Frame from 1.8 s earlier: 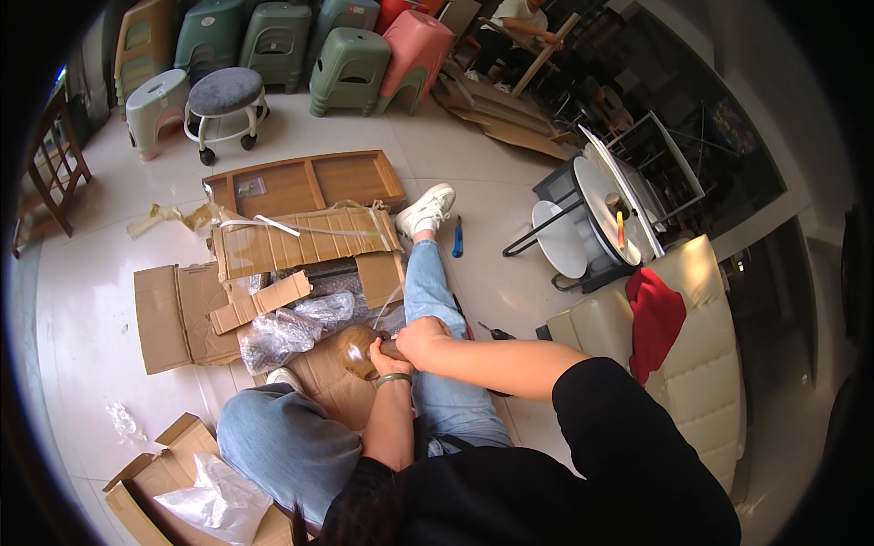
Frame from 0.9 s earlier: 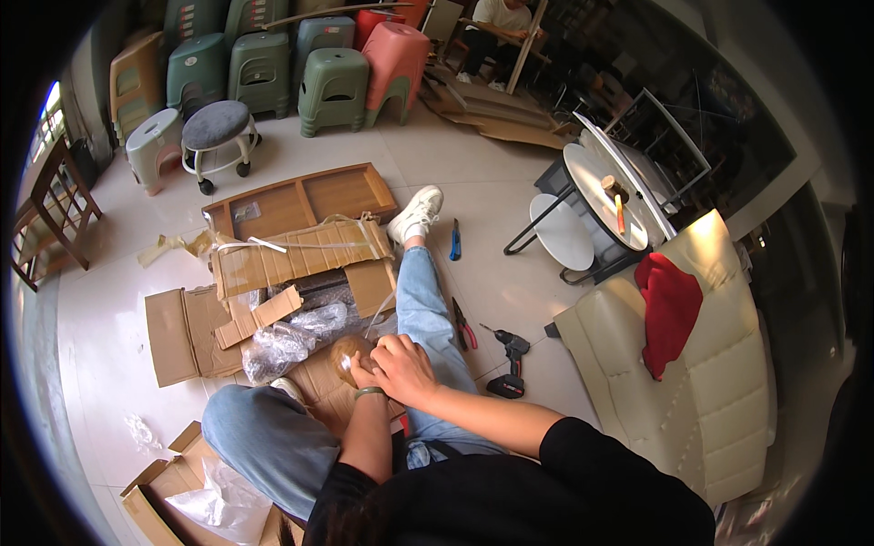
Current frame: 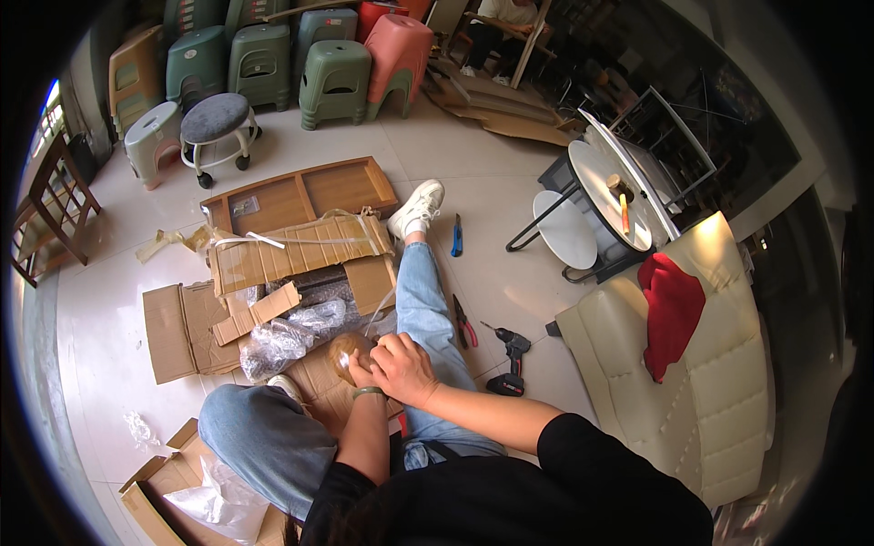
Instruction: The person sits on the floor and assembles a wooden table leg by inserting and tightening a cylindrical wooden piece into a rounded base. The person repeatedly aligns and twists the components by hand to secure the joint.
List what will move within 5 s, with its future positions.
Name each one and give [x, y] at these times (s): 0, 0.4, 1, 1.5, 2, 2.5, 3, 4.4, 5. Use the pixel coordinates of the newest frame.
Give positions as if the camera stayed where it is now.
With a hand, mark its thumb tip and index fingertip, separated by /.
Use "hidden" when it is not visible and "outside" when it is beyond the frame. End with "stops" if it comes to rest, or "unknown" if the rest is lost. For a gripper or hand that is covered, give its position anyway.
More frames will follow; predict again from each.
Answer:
left hand: [352, 349]/[373, 340] [354, 351]/[371, 346] [354, 348]/[367, 343] [352, 342]/[366, 336] [349, 348]/[361, 339] [347, 358]/[356, 355] stops
right hand: [376, 363]/[381, 360] [371, 369]/[374, 362] [375, 372]/[380, 357] [374, 372]/[377, 357] [358, 362]/[361, 356] [354, 364]/[358, 359] [358, 363]/[362, 356] [356, 370]/[362, 366] [356, 371]/[361, 364]

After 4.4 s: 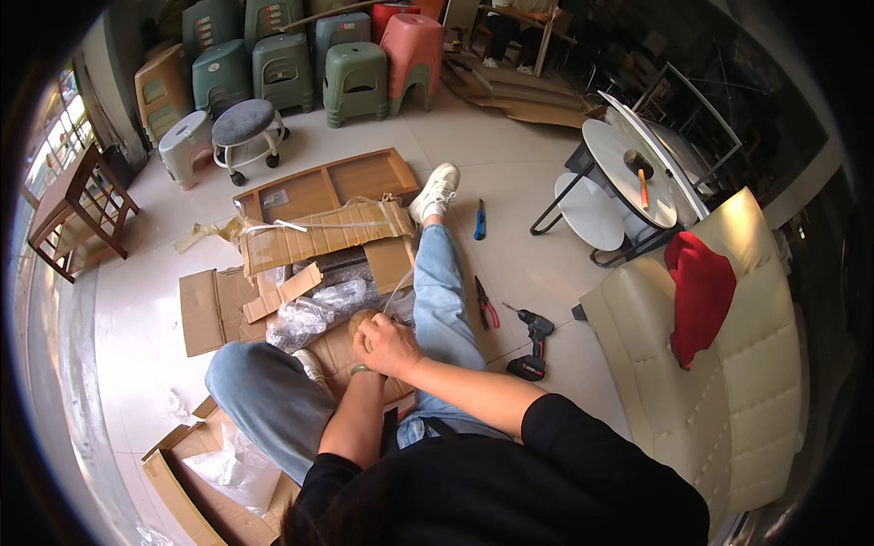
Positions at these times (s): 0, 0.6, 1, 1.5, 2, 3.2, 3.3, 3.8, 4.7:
tapered wooden leg: hidden hidden hidden hidden hidden [371, 352] [360, 369] [380, 370] [409, 282]
left hand: [356, 330]/[366, 325] [363, 331]/[370, 328] [362, 333]/[368, 328] [362, 333]/[369, 327] [362, 333]/[370, 328] [369, 330]/[379, 335] [372, 339]/[382, 351] [367, 336]/[377, 346] [372, 344]/[363, 355]
right hand: [363, 337]/[369, 334] [363, 339]/[368, 332] [361, 342]/[367, 334] [361, 343]/[367, 332] [361, 343]/[366, 333] [369, 366]/[363, 339] [385, 388]/[378, 363] [389, 348]/[384, 360] [412, 262]/[421, 266]

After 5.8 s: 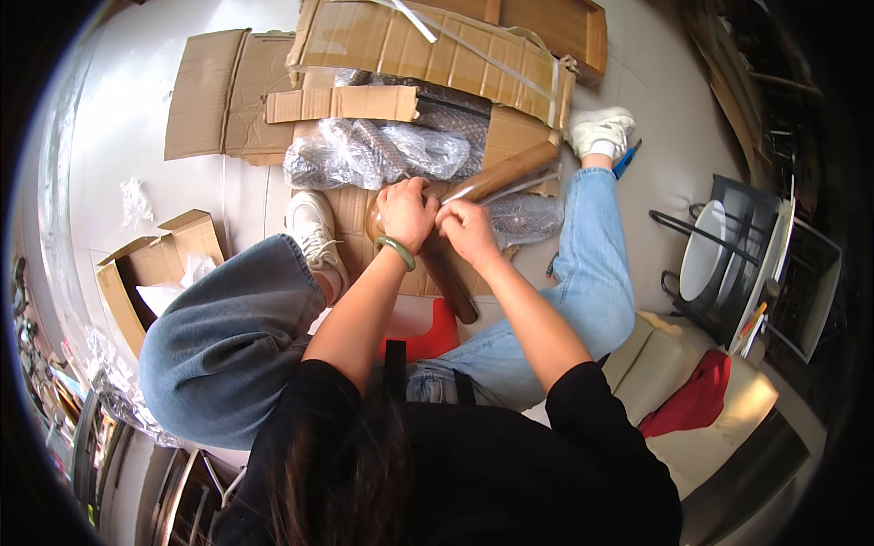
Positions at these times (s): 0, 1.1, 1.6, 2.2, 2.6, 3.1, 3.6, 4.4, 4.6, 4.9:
rounded wooden base with one leg fitted: [393, 218] [431, 217] [435, 217] [428, 210] stops
tapered wooden leg: hidden [481, 89] [461, 118] [498, 294] [490, 284] [500, 292] [471, 287] [482, 288] [451, 295] [418, 292]
left hand: [432, 197]/[426, 186] [417, 188]/[394, 163] [401, 195]/[405, 199] [442, 225]/[472, 241] [451, 218]/[480, 226] [467, 234]/[488, 241] [441, 233]/[483, 238] [483, 258]/[465, 255] [460, 285]/[448, 267] [416, 290]/[451, 300]
right hand: [445, 216]/[441, 219] [484, 111]/[498, 87] [459, 120]/[452, 99] [477, 343]/[523, 323] [484, 339]/[525, 323] [499, 347]/[538, 328] [486, 345]/[458, 341] [481, 252]/[460, 264] [456, 244]/[431, 256] [446, 242]/[410, 252]

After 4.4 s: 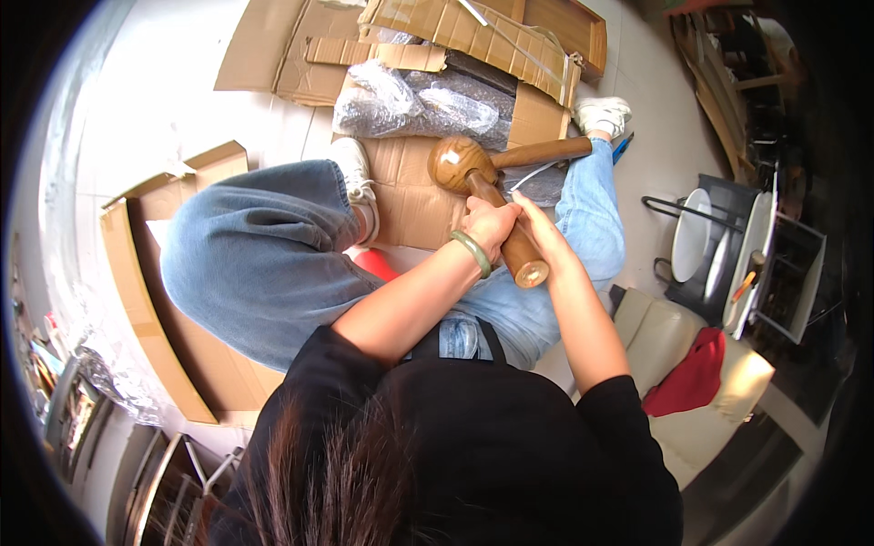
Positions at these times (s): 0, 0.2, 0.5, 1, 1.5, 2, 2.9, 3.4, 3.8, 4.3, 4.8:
tapered wooden leg: [508, 232] [486, 227] [462, 214] [447, 192] [466, 224] [456, 204] [476, 227] [456, 223] [467, 232] [471, 230] [455, 216]
left hand: [509, 206]/[490, 207] [500, 209]/[484, 201] [472, 195]/[496, 215] [466, 247]/[492, 203] [503, 239]/[489, 258] [468, 250]/[448, 201] [504, 224]/[498, 244] [492, 224]/[472, 244] [497, 255]/[481, 265] [498, 231]/[494, 247] [494, 194]/[516, 222]
right hand: [512, 191]/[489, 208] [492, 182]/[466, 195] [481, 182]/[452, 185] [453, 160]/[429, 159] [469, 182]/[444, 181] [465, 176]/[442, 178] [479, 188]/[458, 184] [468, 173]/[449, 174] [466, 183]/[446, 194] [474, 182]/[450, 188] [462, 170]/[446, 168]

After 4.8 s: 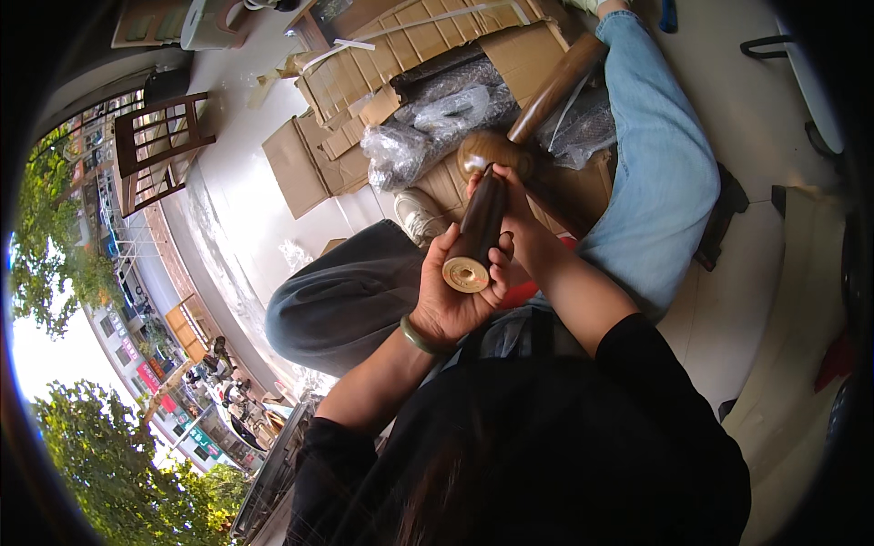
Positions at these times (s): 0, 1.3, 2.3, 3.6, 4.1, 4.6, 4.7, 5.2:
tapered wooden leg: [478, 232] [524, 206] [537, 190] [545, 182] [540, 178] stops
left hand: [450, 220]/[505, 224] [503, 166]/[534, 165] [529, 152]/[554, 156] [532, 142]/[551, 153] [531, 141]/[548, 149] [523, 139]/[550, 145] stops
right hand: [495, 163]/[478, 173] [542, 245]/[515, 202] [553, 242]/[508, 199] [550, 232]/[531, 199] [549, 235]/[509, 193] [552, 239]/[506, 191] [547, 237]/[516, 189] [549, 246]/[522, 186]

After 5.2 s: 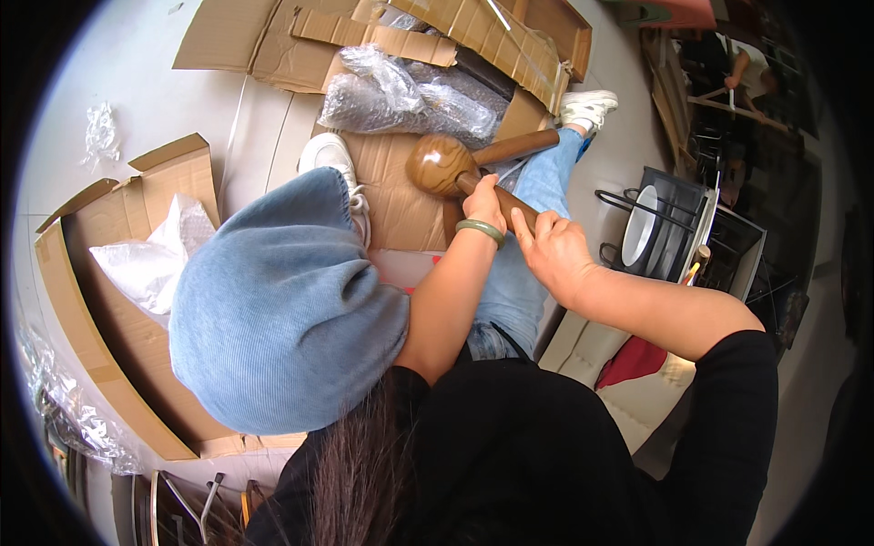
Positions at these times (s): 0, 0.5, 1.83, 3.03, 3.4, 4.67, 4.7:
tapered wooden leg: [512, 209] [516, 217] [519, 229] [488, 204] [511, 230] [514, 248] [516, 248]
left hand: [491, 172]/[492, 184] [489, 172]/[499, 184] [478, 173]/[490, 185] [457, 158]/[467, 177] [503, 228]/[500, 195] [483, 246]/[503, 234] [484, 246]/[504, 234]
right hand: [545, 266]/[532, 216] [547, 261]/[538, 230] [535, 263]/[529, 240] [528, 250]/[526, 231] [518, 252]/[525, 226] [508, 252]/[539, 239] [509, 252]/[541, 239]

